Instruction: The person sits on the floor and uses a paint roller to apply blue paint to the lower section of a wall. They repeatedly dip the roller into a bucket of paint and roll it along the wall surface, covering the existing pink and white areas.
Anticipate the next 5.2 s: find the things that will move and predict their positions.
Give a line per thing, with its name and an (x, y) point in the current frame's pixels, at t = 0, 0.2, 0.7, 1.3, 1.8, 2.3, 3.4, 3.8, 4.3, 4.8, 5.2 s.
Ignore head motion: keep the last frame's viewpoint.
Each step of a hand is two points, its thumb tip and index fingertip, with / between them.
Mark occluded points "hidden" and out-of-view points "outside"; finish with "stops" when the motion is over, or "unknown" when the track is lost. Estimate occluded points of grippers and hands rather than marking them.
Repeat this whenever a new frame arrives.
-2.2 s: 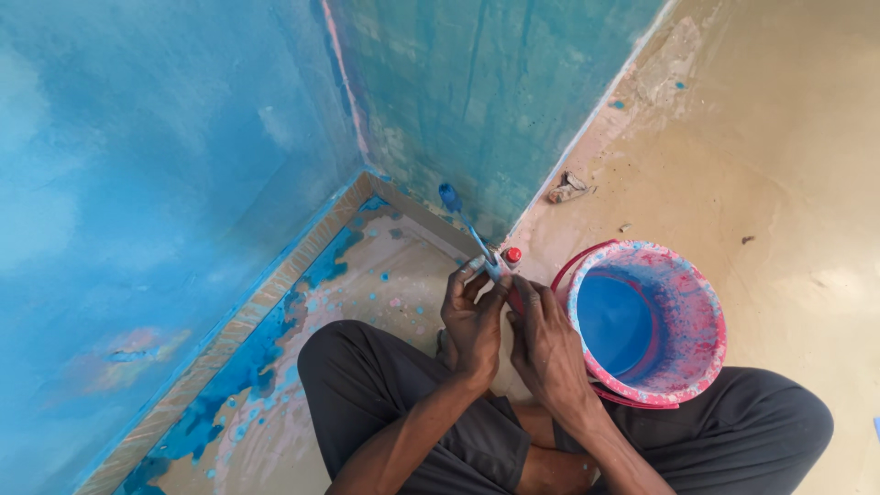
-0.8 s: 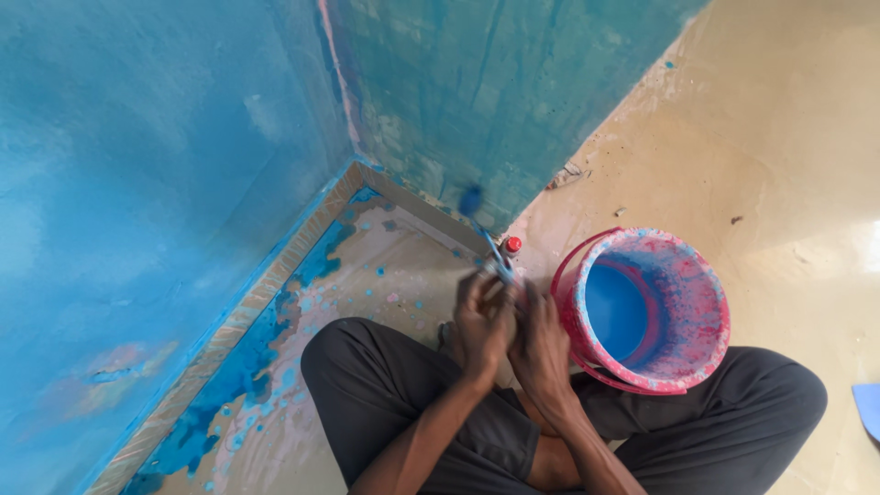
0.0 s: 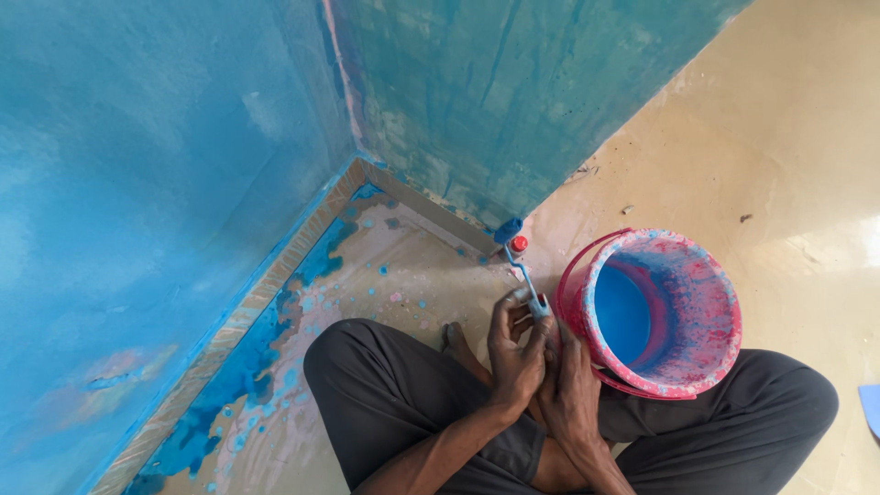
small blue paint roller with red handle: (533, 293) (536, 287) (518, 272) (514, 273) (500, 266) (493, 264) (503, 266) (418, 205) (411, 202) (400, 195) (462, 228)
left hand: (546, 319)/(529, 295) (546, 316)/(531, 291) (528, 299)/(510, 277) (526, 297)/(512, 281) (513, 286)/(501, 273) (506, 280)/(494, 272) (513, 281)/(498, 270) (439, 226)/(418, 214) (428, 234)/(420, 221) (418, 233)/(409, 217) (461, 257)/(452, 237)
right hand: (553, 357)/(564, 320) (554, 346)/(565, 312) (532, 334)/(544, 291) (532, 343)/(543, 297) (522, 332)/(530, 288) (513, 327)/(524, 286) (515, 322)/(529, 278) (436, 256)/(444, 212) (426, 244)/(433, 209) (425, 234)/(430, 203) (485, 272)/(492, 240)

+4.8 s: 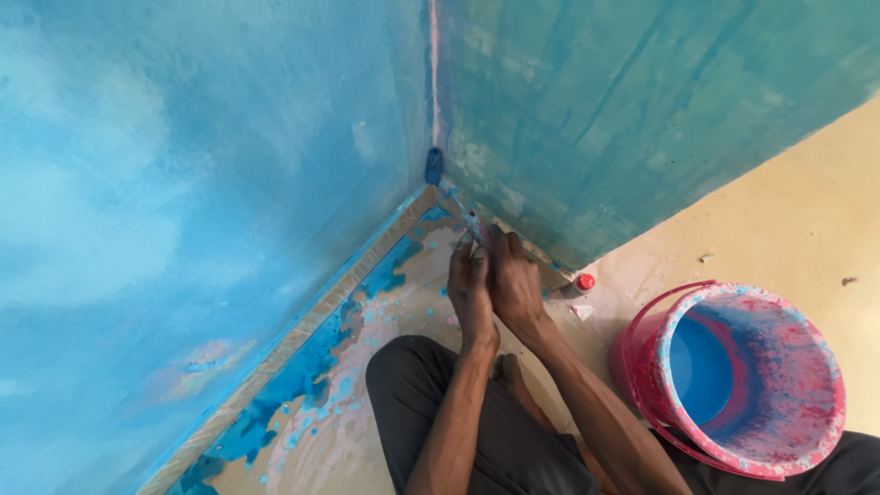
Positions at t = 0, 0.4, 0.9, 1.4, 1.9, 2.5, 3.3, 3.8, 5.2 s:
small blue paint roller with red handle: (469, 220) (528, 259) (468, 211) (491, 226) (468, 211) (477, 224) (485, 208) (499, 211) (519, 252)
left hand: (484, 259)/(474, 242) (524, 288)/(516, 267) (485, 269)/(480, 248) (491, 277)/(494, 257) (476, 278)/(483, 261) (461, 278)/(479, 261) (463, 278)/(480, 264) (465, 278)/(482, 262) (515, 291)/(506, 258)
right hand: (489, 261)/(498, 230) (548, 306)/(558, 274) (487, 260)/(495, 220) (497, 260)/(508, 224) (487, 267)/(494, 225) (492, 252)/(496, 227) (503, 238)/(505, 210) (513, 243)/(520, 214) (540, 306)/(554, 267)

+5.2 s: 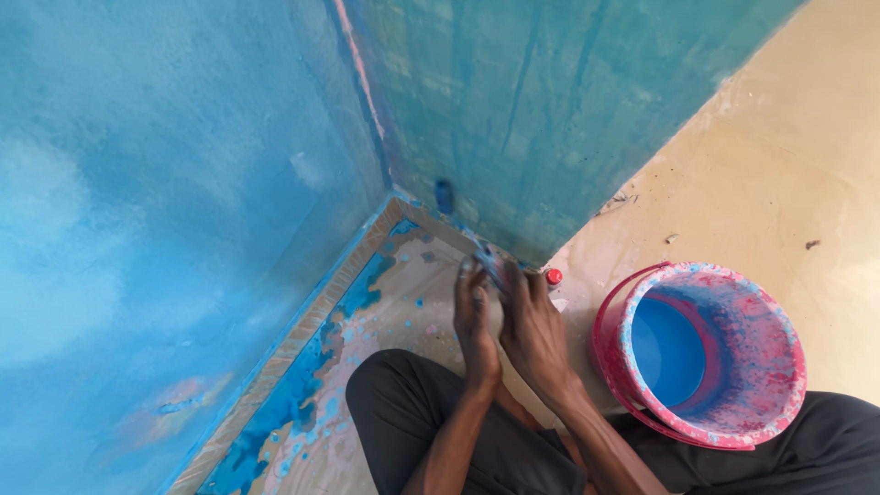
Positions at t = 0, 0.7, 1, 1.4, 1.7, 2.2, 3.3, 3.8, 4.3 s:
small blue paint roller with red handle: (483, 254) (474, 250) (541, 297) (452, 233) (528, 284) (509, 275) (746, 374) (700, 350) (731, 358)
left hand: (481, 293)/(472, 262) (479, 280)/(474, 260) (554, 335)/(530, 303) (463, 265)/(458, 247) (542, 319)/(520, 290) (481, 285)/(498, 282) (514, 375)/(513, 401) (566, 392)/(571, 380) (564, 399)/(560, 386)
right hand: (510, 304)/(518, 265) (499, 301)/(508, 264) (561, 356)/(570, 314) (482, 289)/(488, 251) (545, 335)/(556, 298) (525, 316)/(535, 283) (752, 437)/(764, 410) (710, 355)/(733, 359) (757, 397)/(769, 370)

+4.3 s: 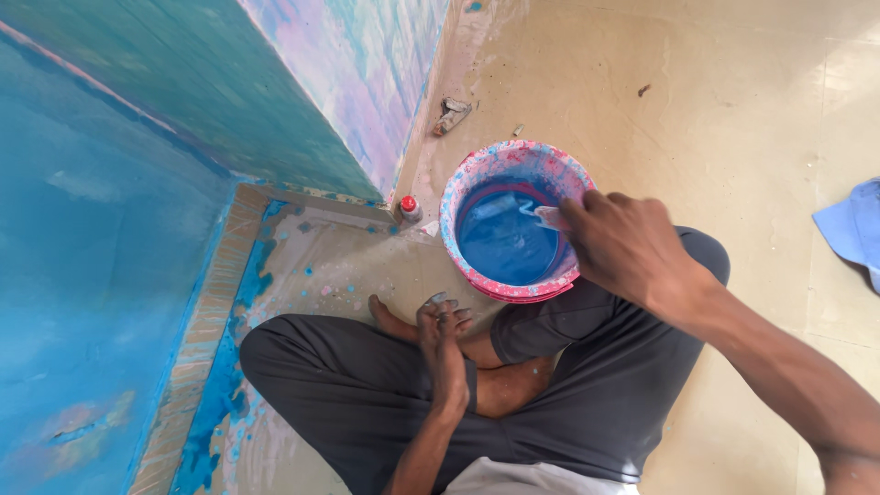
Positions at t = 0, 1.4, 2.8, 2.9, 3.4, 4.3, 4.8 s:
small blue paint roller with red handle: (545, 216) (635, 163) (702, 111) (694, 118) (712, 105) (679, 38) (689, 50)
pink bucket of blue paint: (517, 221) (555, 167) (642, 68) stops
left hand: (444, 305)/(448, 296) (538, 215)/(497, 208) (399, 342)/(390, 328) (422, 332)/(413, 318) (515, 313)/(508, 298) (575, 261)/(568, 254) (474, 224)/(463, 223)
right hand: (573, 241)/(574, 214) (688, 204)/(676, 185) (707, 148)/(722, 147) (704, 144)/(719, 145) (724, 130)/(735, 138) (679, 38)/(726, 29) (686, 47)/(724, 31)

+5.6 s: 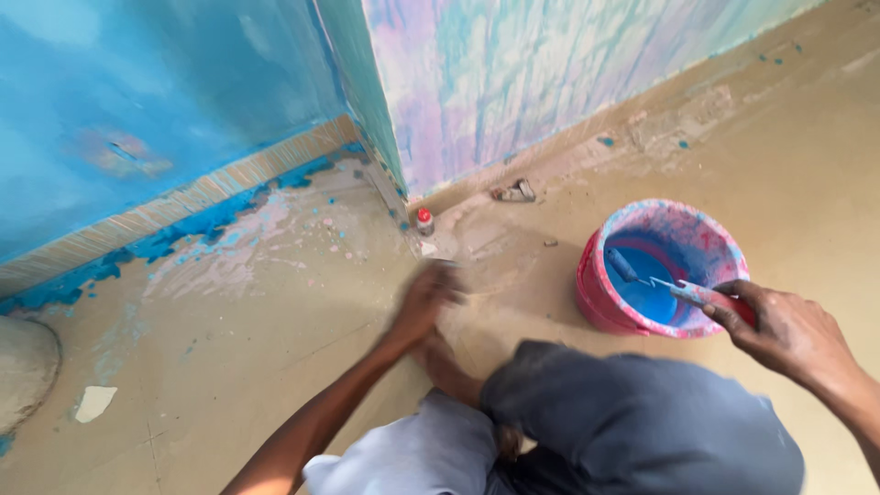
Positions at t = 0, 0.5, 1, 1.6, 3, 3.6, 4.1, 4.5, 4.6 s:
small blue paint roller with red handle: (682, 290) (730, 285) (787, 296) (812, 210) (598, 189) (573, 167) (544, 254) (533, 293) (537, 292)
pink bucket of blue paint: (660, 269) (664, 274) (678, 286) (684, 231) (533, 231) (496, 268) (486, 289) (479, 309) (478, 312)
left hand: (451, 277)/(460, 266) (584, 284)/(563, 287) (623, 312)/(607, 320) (651, 265)/(650, 279) (495, 270)/(497, 270) (460, 309)/(467, 303) (445, 329)/(451, 328) (425, 341)/(434, 348) (420, 338)/(427, 351)
right hand: (709, 308)/(723, 296) (756, 321)/(770, 304) (815, 334)/(826, 321) (847, 241)/(852, 233) (651, 186)/(633, 194) (631, 155)/(607, 163) (592, 265)/(571, 241) (572, 303)/(560, 274) (572, 302)/(561, 275)

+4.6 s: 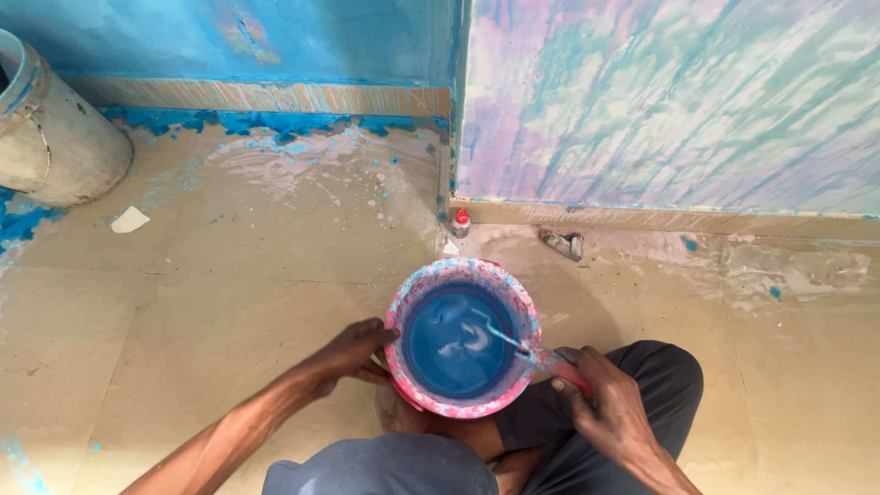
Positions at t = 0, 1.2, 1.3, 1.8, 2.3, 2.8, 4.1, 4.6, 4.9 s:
small blue paint roller with red handle: (529, 353) (500, 338) (498, 338) (498, 338) (527, 344) (668, 341) (557, 372) (561, 385) (561, 403)
pink bucket of blue paint: (462, 337) (465, 341) (473, 343) (478, 343) stops
left hand: (396, 329)/(399, 344) (410, 327)/(403, 337) (412, 337)/(403, 348) (422, 338)/(418, 347) (412, 340)/(406, 349) (371, 289)/(379, 296) (388, 291)/(398, 293) (475, 244)/(447, 219) (475, 234)/(455, 220)
right hand: (557, 384)/(562, 352) (523, 353)/(523, 328) (522, 353)/(516, 326) (529, 354)/(503, 333) (582, 384)/(561, 354) (707, 392)/(729, 376) (609, 408)/(596, 365) (587, 418)/(611, 394) (579, 426)/(600, 404)

